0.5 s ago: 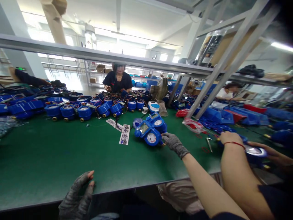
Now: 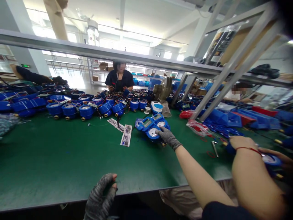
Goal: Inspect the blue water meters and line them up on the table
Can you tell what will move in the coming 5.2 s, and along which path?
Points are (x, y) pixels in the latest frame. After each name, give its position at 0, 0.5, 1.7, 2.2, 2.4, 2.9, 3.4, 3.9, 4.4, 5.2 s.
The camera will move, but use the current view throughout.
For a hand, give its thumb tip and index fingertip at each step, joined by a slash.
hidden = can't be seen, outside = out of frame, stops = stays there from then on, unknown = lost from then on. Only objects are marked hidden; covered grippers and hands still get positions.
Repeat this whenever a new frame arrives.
blue water meter: (151, 130) (139, 167) (106, 164) (107, 164) (106, 165) (110, 162) (106, 163) stops
left hand: (114, 185)/(114, 176) (122, 176)/(113, 159) (97, 162)/(91, 151) (97, 162)/(91, 151) (97, 163)/(90, 152) (100, 161)/(93, 150) (95, 162)/(90, 152) stops

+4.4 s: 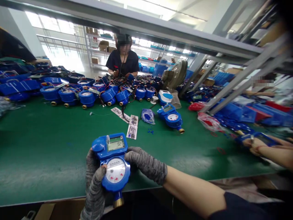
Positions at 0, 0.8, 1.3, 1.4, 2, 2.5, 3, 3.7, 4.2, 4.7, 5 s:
blue water meter: (113, 163) (113, 163) (114, 161) (113, 164) (108, 166) (109, 166) (114, 163) stops
left hand: (102, 162)/(93, 148) (103, 162)/(93, 148) (103, 172)/(92, 154) (104, 173)/(93, 155) (103, 174)/(91, 153) (104, 173)/(92, 153) (106, 169)/(96, 151) stops
right hand: (122, 159)/(118, 160) (152, 127)/(152, 126) (151, 125)/(151, 125) (146, 125)/(145, 125) (99, 168)/(102, 167) (105, 180)/(100, 171) (150, 128)/(148, 127) (144, 133)/(144, 133) (127, 142)/(125, 141) (128, 149)/(123, 146) (126, 142)/(125, 147)

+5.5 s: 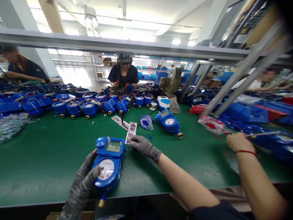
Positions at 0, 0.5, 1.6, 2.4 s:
blue water meter: (109, 162) (109, 160) (107, 164) (107, 169)
left hand: (101, 166)/(95, 152) (109, 175)/(101, 157) (93, 162)/(95, 151) (93, 156)/(98, 150)
right hand: (132, 141)/(132, 143) (146, 133)/(145, 131) (140, 146)/(138, 147) (128, 161)/(127, 163)

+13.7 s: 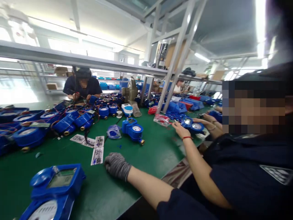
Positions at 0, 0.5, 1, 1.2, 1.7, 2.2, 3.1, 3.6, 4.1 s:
blue water meter: hidden hidden (54, 201) (52, 202) (52, 202) (53, 200) (48, 199) (55, 202) (54, 202)
right hand: (107, 165)/(106, 163) (86, 177)/(86, 173) (91, 171)/(88, 170) (88, 173)/(86, 173) (86, 179)/(82, 176) (77, 174)/(80, 181) (123, 147)/(122, 147) (122, 146)/(122, 147) (89, 182)/(87, 183)

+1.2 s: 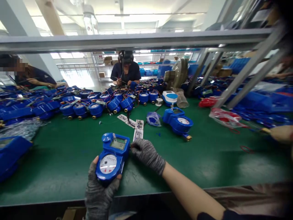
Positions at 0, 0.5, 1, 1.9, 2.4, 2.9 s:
left hand: (118, 172)/(96, 158) (118, 172)/(97, 159) (117, 172)/(96, 159) (97, 160)/(94, 151) (101, 145)/(104, 138) (100, 146)/(103, 139)
right hand: (133, 148)/(131, 147) (132, 152)/(129, 149) (125, 145)/(127, 151) (162, 136)/(162, 136) (162, 135)/(161, 136) (135, 155)/(133, 155)

